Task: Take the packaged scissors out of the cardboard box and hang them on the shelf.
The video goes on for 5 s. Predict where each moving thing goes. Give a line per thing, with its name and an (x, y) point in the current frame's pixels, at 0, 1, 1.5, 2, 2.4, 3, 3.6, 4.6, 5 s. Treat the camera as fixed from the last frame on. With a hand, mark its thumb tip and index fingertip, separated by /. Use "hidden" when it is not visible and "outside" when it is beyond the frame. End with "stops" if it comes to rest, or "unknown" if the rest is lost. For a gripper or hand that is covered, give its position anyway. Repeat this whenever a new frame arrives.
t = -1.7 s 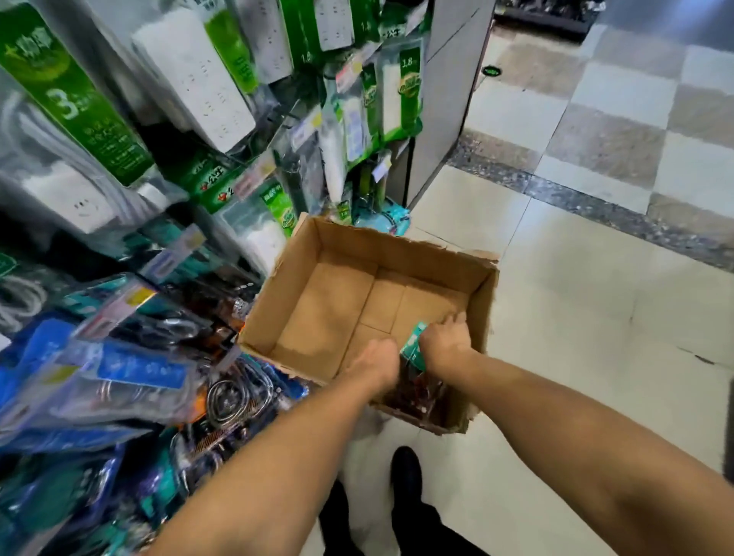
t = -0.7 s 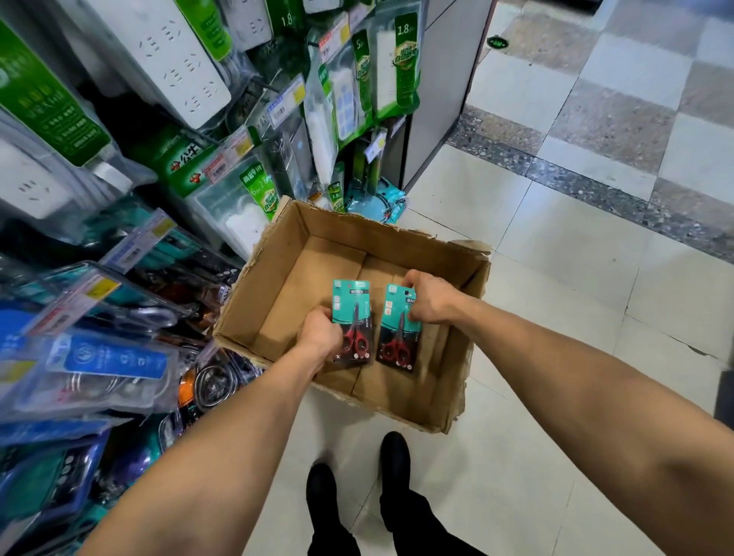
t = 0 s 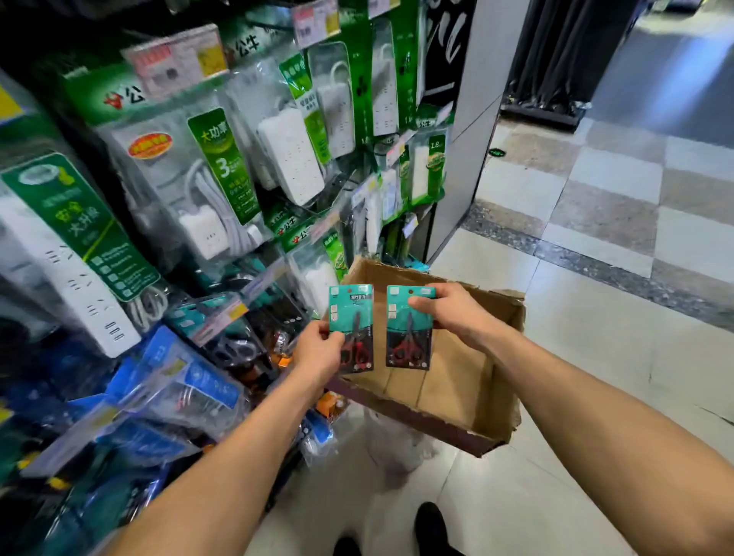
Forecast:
red-handled scissors in teal pack: (409, 328) outside hidden hidden hidden hidden hidden hidden hidden
red-handled scissors in teal pack: (351, 328) outside hidden hidden hidden hidden hidden hidden hidden
left hand: (340, 336)/(340, 329) outside unknown
right hand: (409, 300)/(409, 301) outside/(48, 554) unknown

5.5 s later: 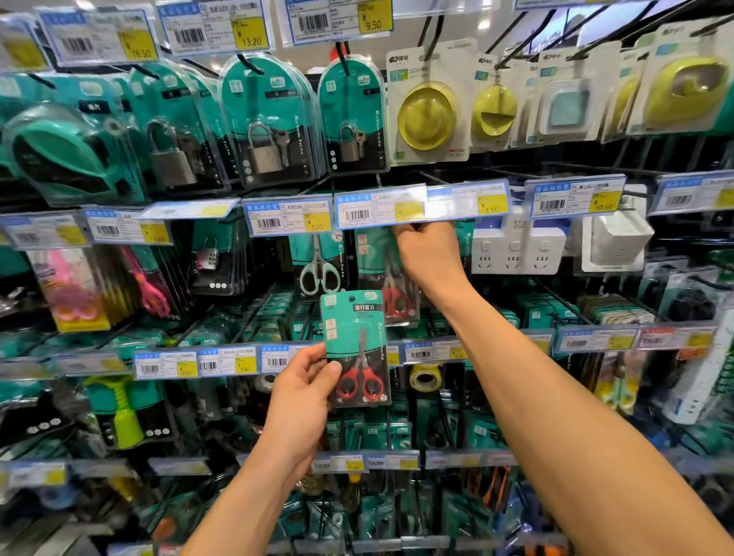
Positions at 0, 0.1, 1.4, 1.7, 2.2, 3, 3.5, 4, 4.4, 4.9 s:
red-handled scissors in teal pack: (357, 349) (357, 348) (362, 316) (387, 309) (390, 279) (379, 264) stops
left hand: (336, 367)/(340, 346) (336, 366)/(342, 345) (341, 331)/(346, 312) (364, 322)/(371, 302) (370, 281)/(382, 289) (358, 263)/(363, 269) (364, 262)/(372, 267) (366, 265)/(363, 269) (364, 266)/(359, 267) (375, 272)/(348, 263)
right hand: (400, 230)/(395, 240) (401, 229)/(395, 237) (421, 259)/(428, 240) (394, 261)/(390, 258) (391, 225)/(386, 230) (393, 227)/(399, 246) (400, 232)/(393, 227) (392, 218)/(392, 235) (384, 272)/(389, 229) (390, 285)/(401, 243)

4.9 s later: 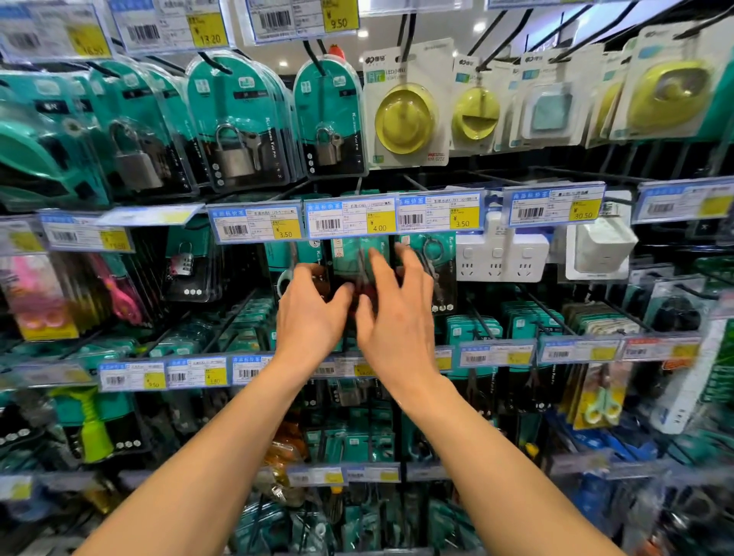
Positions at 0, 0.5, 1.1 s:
left hand: (350, 280)/(324, 270) (394, 293)/(307, 246) (383, 293)/(314, 245)
right hand: (365, 293)/(377, 250) (398, 262)/(469, 229) (394, 266)/(468, 225)

